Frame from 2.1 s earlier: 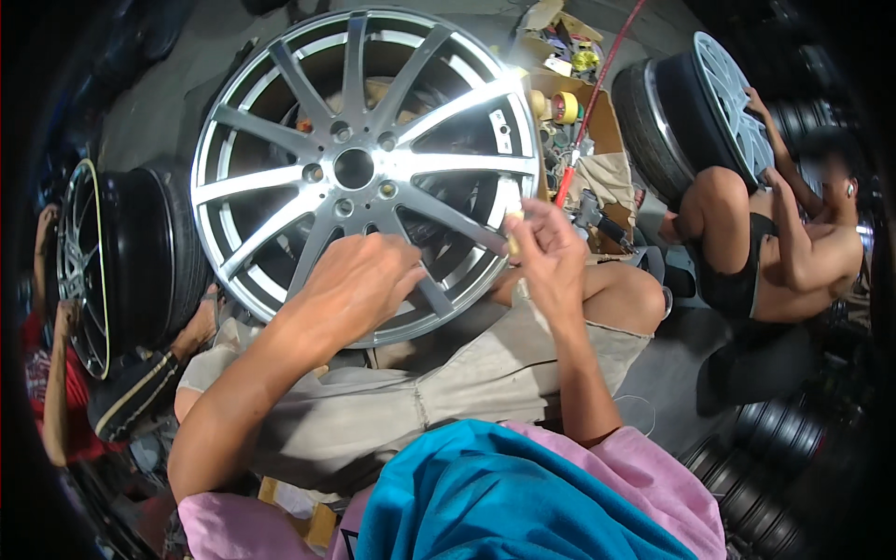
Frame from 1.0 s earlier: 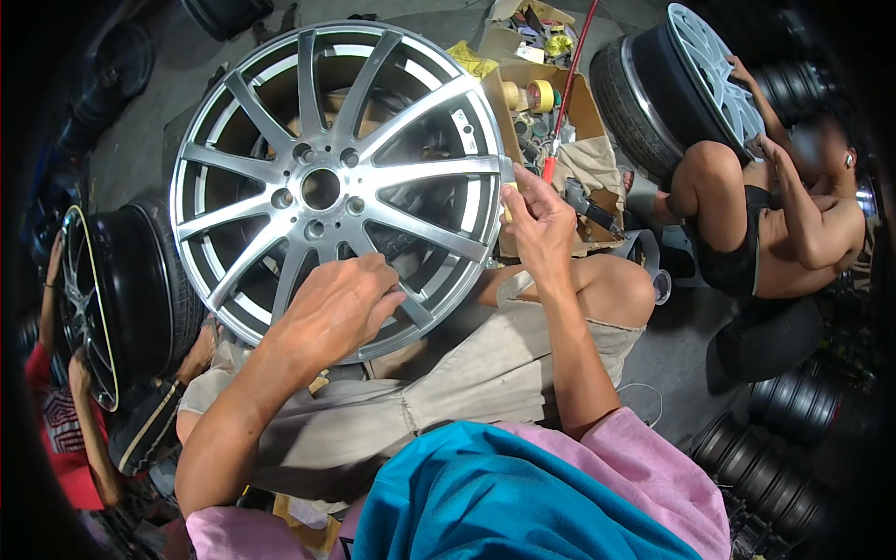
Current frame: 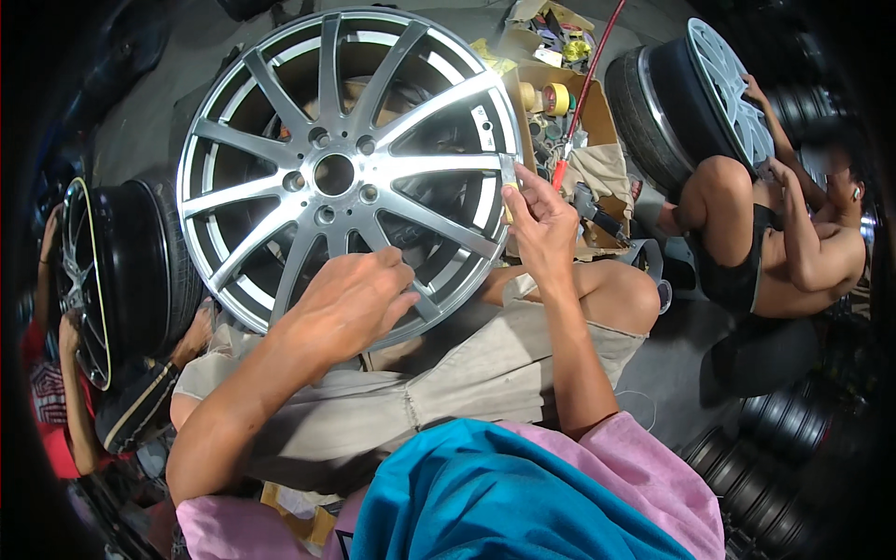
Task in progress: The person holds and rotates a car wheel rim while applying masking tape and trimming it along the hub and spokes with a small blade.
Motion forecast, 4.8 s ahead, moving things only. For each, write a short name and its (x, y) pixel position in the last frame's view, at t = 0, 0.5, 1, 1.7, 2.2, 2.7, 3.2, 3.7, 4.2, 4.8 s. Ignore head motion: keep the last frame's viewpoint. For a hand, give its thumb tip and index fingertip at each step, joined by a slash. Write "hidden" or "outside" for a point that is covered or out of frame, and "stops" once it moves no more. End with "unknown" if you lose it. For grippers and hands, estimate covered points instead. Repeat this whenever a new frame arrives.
small blade with yellow taped handle: (508, 179) (407, 234) (404, 227) (397, 225) (394, 226) (428, 192) (400, 191) (415, 196) (422, 198) (467, 222)
left hand: (406, 301)/(399, 287) (406, 321)/(388, 301) (408, 310)/(390, 292) (406, 309)/(386, 290) (405, 314)/(386, 295) (415, 322)/(399, 300) (406, 324)/(390, 307) (407, 324)/(388, 309) (405, 322)/(387, 309) (416, 302)/(396, 288)
right hand: (504, 191)/(512, 168) (411, 251)/(409, 218) (408, 246)/(404, 214) (407, 242)/(400, 212) (406, 243)/(398, 216) (437, 194)/(430, 183) (406, 197)/(399, 187) (416, 200)/(408, 193) (422, 204)/(412, 196) (469, 223)/(458, 218)

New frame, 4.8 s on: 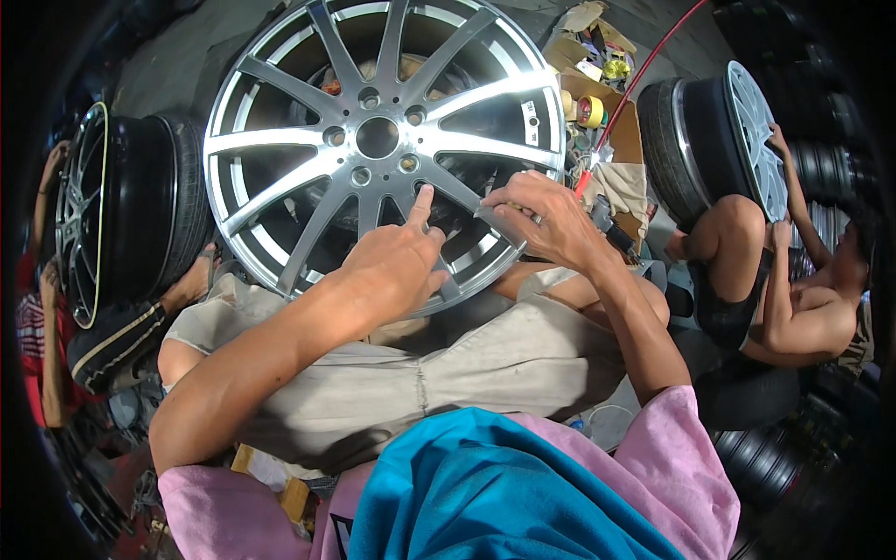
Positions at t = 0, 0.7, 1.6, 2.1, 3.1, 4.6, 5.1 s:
small blade with yellow taped handle: (501, 209) (517, 230) (526, 238) (511, 202) (455, 184) (446, 202) (538, 251)
left hand: (437, 279)/(419, 262) (459, 278)/(441, 258) (460, 279)/(443, 258) (492, 326)/(481, 308) (417, 249)/(399, 220) (434, 305)/(417, 281) (340, 121)/(316, 122)
right hand: (503, 210)/(493, 204) (526, 236)/(520, 226) (536, 240)/(531, 237) (517, 207)/(513, 196) (453, 192)/(457, 175) (445, 221)/(453, 186) (535, 257)/(538, 250)

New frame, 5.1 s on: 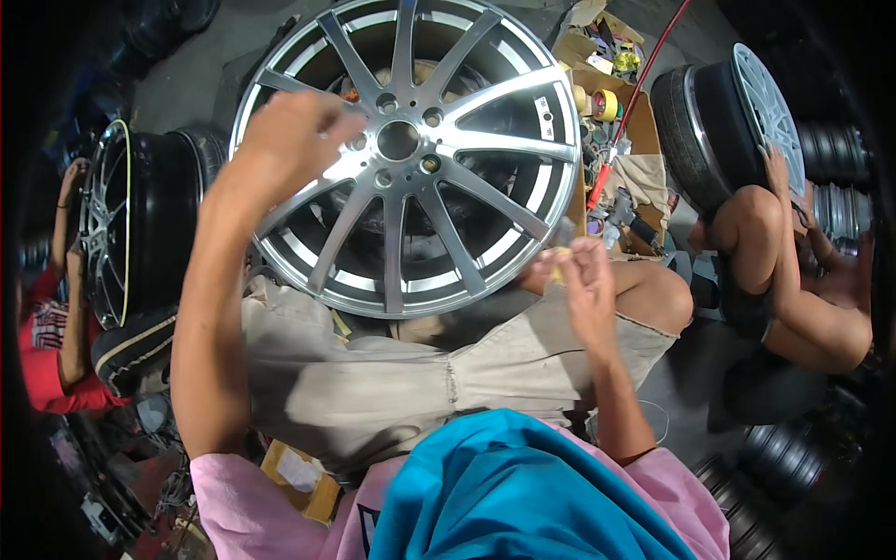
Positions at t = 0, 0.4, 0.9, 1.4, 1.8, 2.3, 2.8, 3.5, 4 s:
small blade with yellow taped handle: (561, 245) (607, 199) (582, 213) (592, 122) (611, 156) (543, 256) (543, 251) (536, 247) (534, 244)
left hand: (364, 127)/(340, 129) (313, 111)/(290, 127) (323, 111)/(301, 138) (340, 145)/(307, 195) (333, 159)/(291, 197) (527, 306)/(504, 288) stops
right hand: (559, 251)/(562, 244) (571, 199)/(585, 217) (547, 205)/(548, 215) (563, 123)/(569, 117) (599, 163)/(596, 164) (538, 275)/(550, 250) (536, 269)/(553, 242) (529, 267)/(546, 240) (528, 264)/(545, 237)

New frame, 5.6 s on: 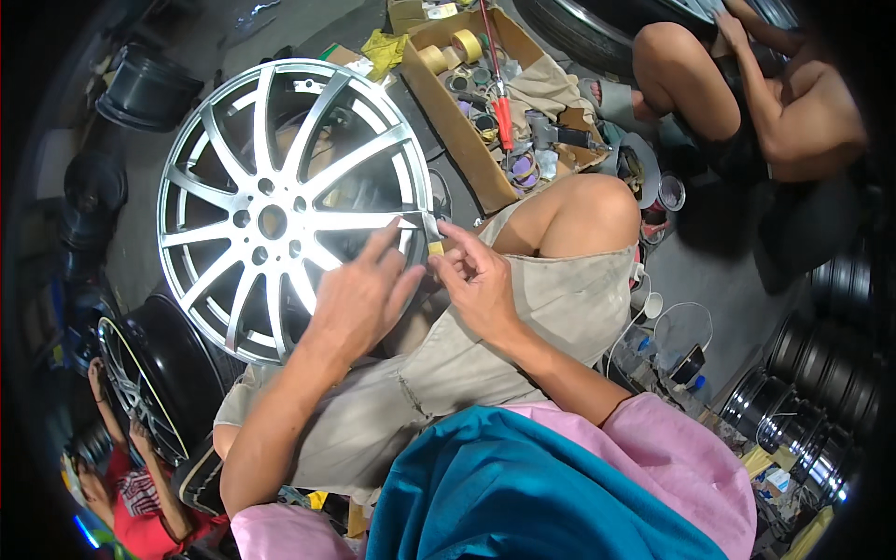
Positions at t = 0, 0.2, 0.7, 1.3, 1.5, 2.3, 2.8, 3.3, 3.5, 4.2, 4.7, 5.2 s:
small blade with yellow taped handle: (433, 238) (435, 238) (428, 235) (430, 235) (417, 233) (389, 230) (354, 227) (335, 224) (342, 225) (350, 179) (423, 144) (337, 162)
left hand: (402, 262)/(378, 266) (439, 296)/(414, 295) (436, 294)/(412, 293) (439, 295)/(413, 292) (429, 295)/(404, 292) (402, 291)/(387, 284) (363, 283)/(355, 279) (344, 277)/(335, 277) (351, 279)/(338, 279) (356, 256)/(339, 270) (406, 232)/(400, 236) (406, 264)/(393, 275)
right hand: (433, 261)/(439, 227) (433, 261)/(441, 223) (430, 260)/(434, 222) (430, 258)/(434, 221) (418, 257)/(420, 219) (395, 252)/(392, 216) (356, 247)/(356, 214) (340, 244)/(336, 209) (344, 244)/(342, 209) (368, 185)/(362, 172) (415, 153)/(422, 141) (330, 181)/(343, 149)

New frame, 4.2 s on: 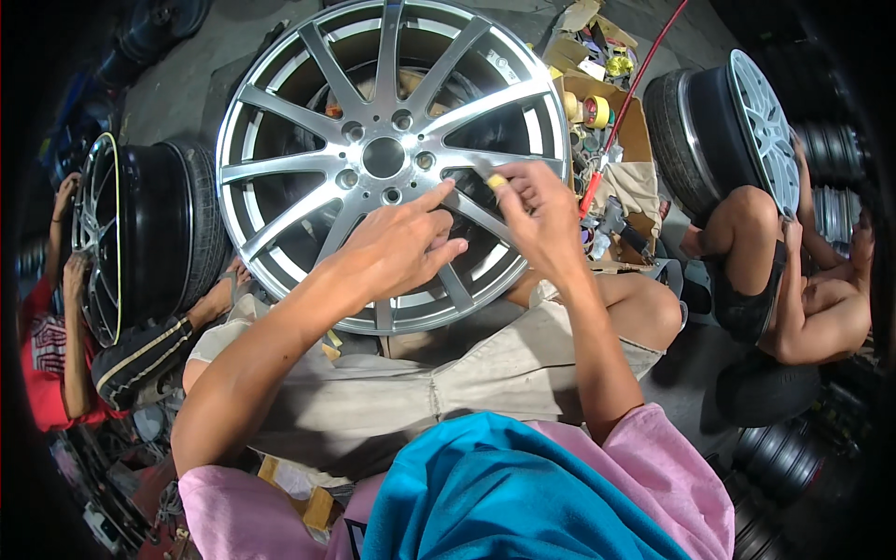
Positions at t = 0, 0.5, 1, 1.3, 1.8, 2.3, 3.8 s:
small blade with yellow taped handle: (489, 174) (565, 188) (480, 148) (572, 97) (487, 219) (445, 213) (449, 212)
left hand: (459, 247)/(427, 248) (524, 255)/(506, 253) (512, 284)/(487, 284) (503, 311)/(481, 304) (464, 335)/(451, 316) (438, 301)/(418, 272) (445, 300)/(427, 270)
right hand: (504, 191)/(502, 175) (556, 191)/(563, 184) (464, 161)/(492, 142) (558, 108)/(561, 104) (496, 228)/(494, 214) (446, 229)/(450, 202) (452, 221)/(454, 198)

